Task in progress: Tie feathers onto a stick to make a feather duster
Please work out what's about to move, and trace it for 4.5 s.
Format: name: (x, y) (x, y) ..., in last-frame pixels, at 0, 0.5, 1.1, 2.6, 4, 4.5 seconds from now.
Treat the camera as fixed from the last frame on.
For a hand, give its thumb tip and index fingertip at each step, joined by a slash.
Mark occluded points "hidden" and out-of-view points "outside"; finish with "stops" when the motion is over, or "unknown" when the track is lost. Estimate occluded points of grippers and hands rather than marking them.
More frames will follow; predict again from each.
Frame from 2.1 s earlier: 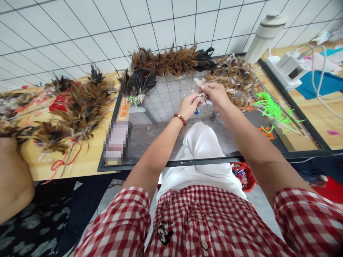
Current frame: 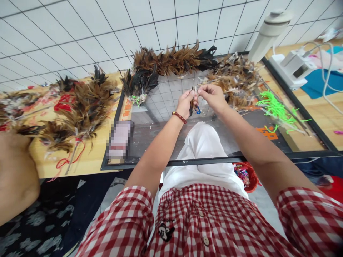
blue-handled thread snips: (197, 108) (197, 108) (197, 108) (196, 90) (195, 92) (198, 88)
left hand: (195, 86)/(196, 94) (196, 85)/(198, 92) (203, 90)/(203, 96) (186, 91)/(182, 94) (188, 90)/(188, 94) (192, 86)/(192, 96)

